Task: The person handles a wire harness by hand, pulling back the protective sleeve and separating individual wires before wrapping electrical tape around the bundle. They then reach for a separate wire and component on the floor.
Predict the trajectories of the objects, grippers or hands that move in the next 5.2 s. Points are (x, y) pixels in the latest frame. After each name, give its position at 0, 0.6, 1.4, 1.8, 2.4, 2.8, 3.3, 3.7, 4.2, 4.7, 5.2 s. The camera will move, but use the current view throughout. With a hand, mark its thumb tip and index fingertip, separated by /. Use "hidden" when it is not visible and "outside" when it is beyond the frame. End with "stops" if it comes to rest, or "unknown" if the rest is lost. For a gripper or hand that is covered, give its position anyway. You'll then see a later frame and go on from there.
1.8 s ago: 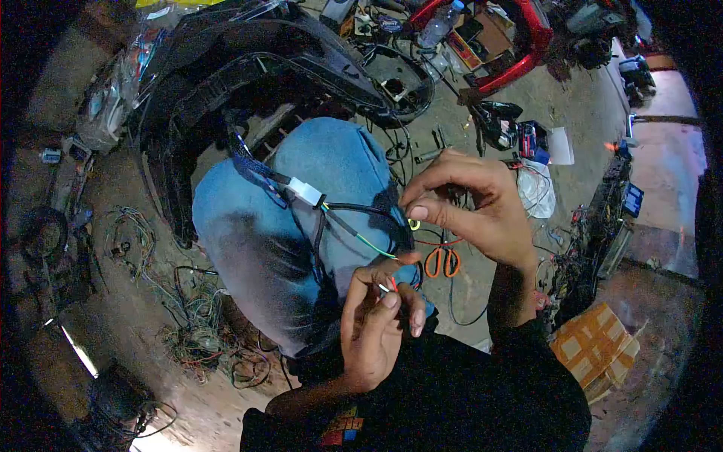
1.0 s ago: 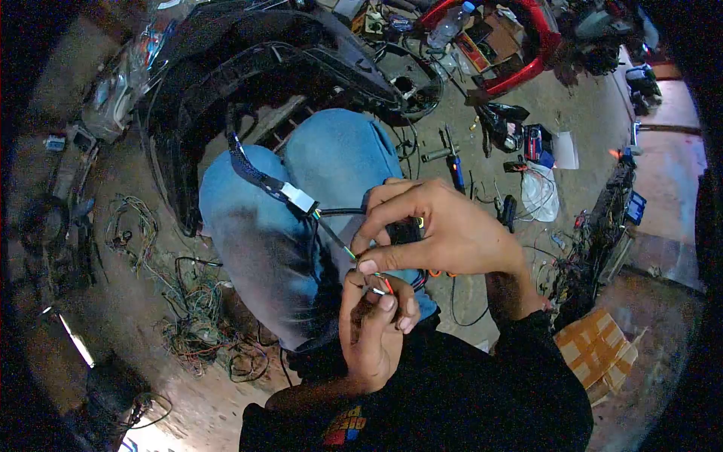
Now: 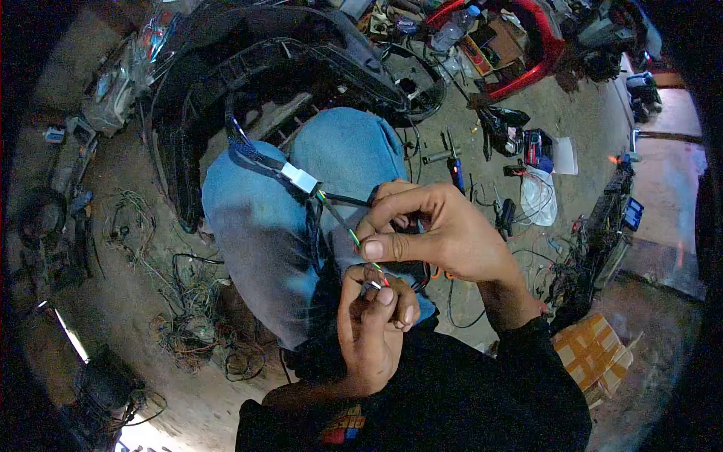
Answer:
left hand: (385, 287)/(389, 277) (387, 285)/(389, 266) (383, 282)/(384, 272) (386, 283)/(386, 272) (383, 282)/(385, 276) (381, 282)/(385, 273) (379, 283)/(383, 275) (372, 277)/(381, 266) (345, 276)/(362, 261) (347, 275)/(360, 270) (333, 276)/(352, 275)
right hand: (366, 251)/(360, 242) (367, 253)/(361, 244) (365, 251)/(361, 242) (366, 249)/(363, 241) (365, 250)/(362, 241) (364, 251)/(361, 242) (366, 249)/(361, 243) (364, 248)/(359, 242) (371, 256)/(363, 241) (373, 250)/(365, 233) (409, 252)/(394, 234)

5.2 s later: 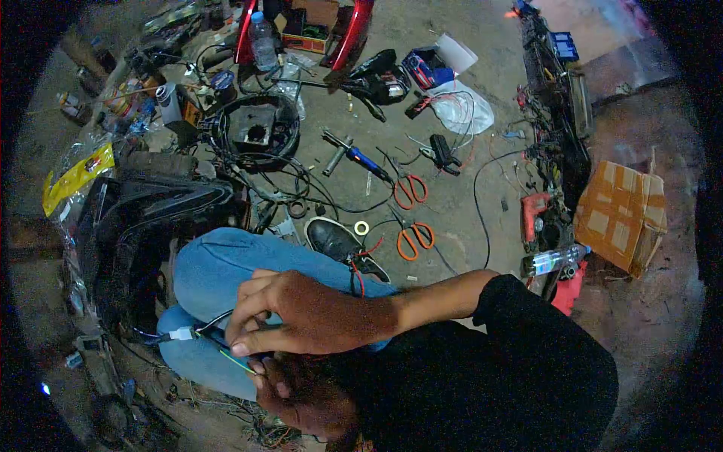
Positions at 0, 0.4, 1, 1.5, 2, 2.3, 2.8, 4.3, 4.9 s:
wire harness with white connector: (184, 333) (185, 338) (179, 348) (196, 322) (206, 307) (200, 304) (200, 293) (179, 319) (179, 319)
left hand: (251, 373)/(265, 364) (243, 393)/(262, 400) (227, 429)/(229, 417) (238, 383)/(244, 381) (236, 379)/(231, 381) (238, 376)/(233, 379) (243, 372)/(233, 369) (154, 347)/(150, 337) (153, 347)/(154, 337)
right hand: (246, 356)/(242, 340) (337, 206)/(330, 201) (415, 149)/(412, 147) (416, 193)/(420, 192) (400, 143)/(400, 134) (319, 143)/(315, 128) (287, 165)/(285, 152) (194, 315)/(169, 258) (191, 308)/(178, 271)

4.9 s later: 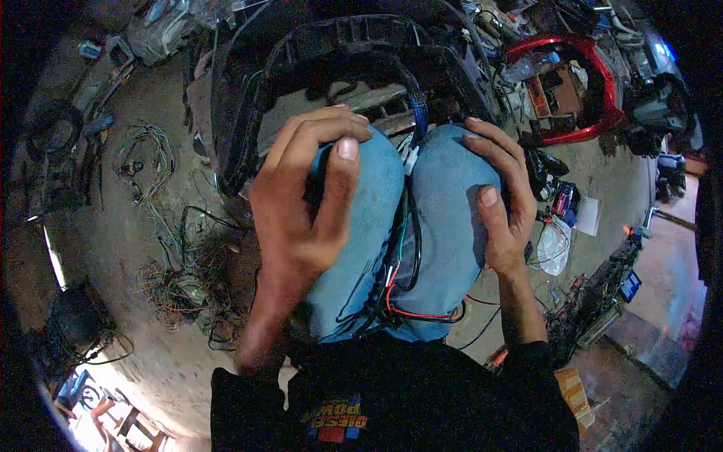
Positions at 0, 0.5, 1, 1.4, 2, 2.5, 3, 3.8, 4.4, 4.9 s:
left hand: (344, 138)/(355, 132) (338, 140)/(349, 134) (335, 138)/(349, 133) (337, 140)/(351, 134) (334, 140)/(348, 136) (334, 139)/(348, 133) (334, 140)/(348, 133) (335, 139)/(349, 134) (386, 296)/(382, 275) (403, 302)/(403, 293)

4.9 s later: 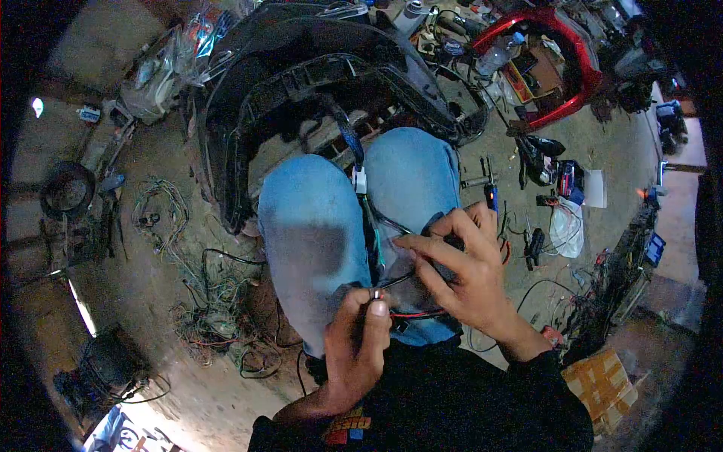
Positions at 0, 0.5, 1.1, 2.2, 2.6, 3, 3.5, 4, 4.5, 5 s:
wire harness with white connector: (360, 182) (359, 184) (362, 193) (379, 215) (353, 232) (324, 216) (368, 181) (371, 183) (366, 191) (364, 206)
left hand: (381, 304)/(384, 296) (381, 285)/(372, 270) (375, 284)/(379, 265) (393, 251)/(402, 251) (344, 272)/(367, 274) (315, 257)/(342, 266) (402, 212)/(405, 219) (406, 222)/(401, 217) (376, 221)/(380, 222) (357, 250)/(380, 249)
right hand: (422, 265)/(412, 245) (378, 238)/(393, 227) (390, 255)/(403, 247) (425, 364)/(433, 348) (448, 335)/(470, 312) (422, 301)/(452, 281) (508, 227)/(499, 229) (447, 272)/(460, 248) (462, 205)/(460, 212) (459, 168)/(466, 183)

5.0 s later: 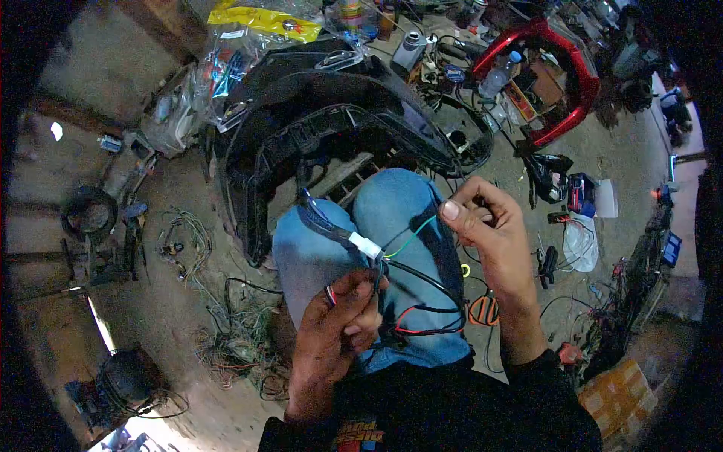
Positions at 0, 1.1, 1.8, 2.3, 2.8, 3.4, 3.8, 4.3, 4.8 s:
wire harness with white connector: (366, 245) (409, 259) (410, 261) (417, 261) (414, 264) (408, 245) (371, 207) (373, 203) (421, 240)
left hand: (359, 284)/(380, 283) (408, 306)/(407, 295) (373, 251)/(375, 271) (371, 245)/(387, 264) (384, 239)/(397, 246) (393, 237)/(396, 242) (396, 243)/(391, 249) (363, 208)/(383, 203) (365, 210)/(387, 213)
right hand: (445, 209)/(454, 220) (417, 279)/(417, 253) (416, 287)/(408, 248) (423, 291)/(414, 248) (426, 289)/(420, 256) (421, 263)/(418, 237) (372, 215)/(380, 213) (382, 215)/(388, 201) (473, 228)/(443, 208)

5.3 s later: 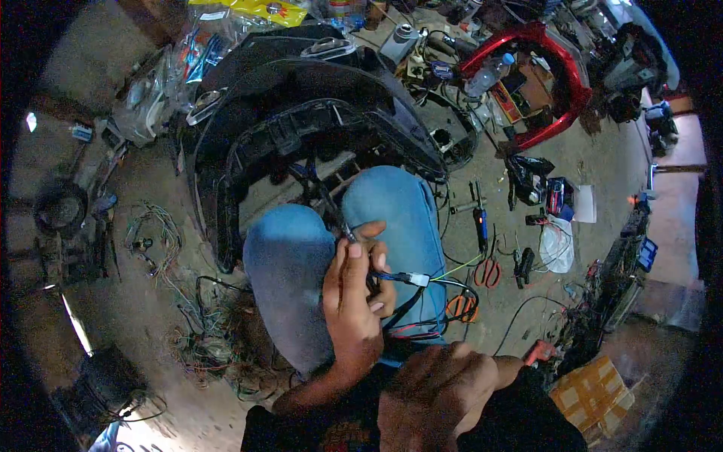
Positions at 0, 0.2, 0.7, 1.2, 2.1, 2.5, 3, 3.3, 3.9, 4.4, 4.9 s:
wire harness with white connector: (416, 279) (414, 288) (400, 310) (339, 255) (348, 254) (354, 249) (365, 232) (366, 232) (369, 234) (366, 238) (366, 239)
left hand: (352, 246)/(377, 229) (348, 252)/(376, 242) (328, 252)/(350, 286) (330, 257)/(339, 293) (335, 255)/(345, 291) (348, 257)/(373, 282) (377, 257)/(392, 248) (382, 258)/(392, 243) (377, 257)/(390, 248) stops
right hand: (446, 445)/(429, 447) (421, 357)/(421, 358) (372, 240)/(363, 240) (344, 239)/(340, 252) (361, 240)/(360, 239) (362, 245)/(362, 239) (373, 238)/(376, 236) (367, 234)/(372, 234) (379, 237)/(384, 231) (375, 248)/(381, 227) (375, 248)/(380, 226)

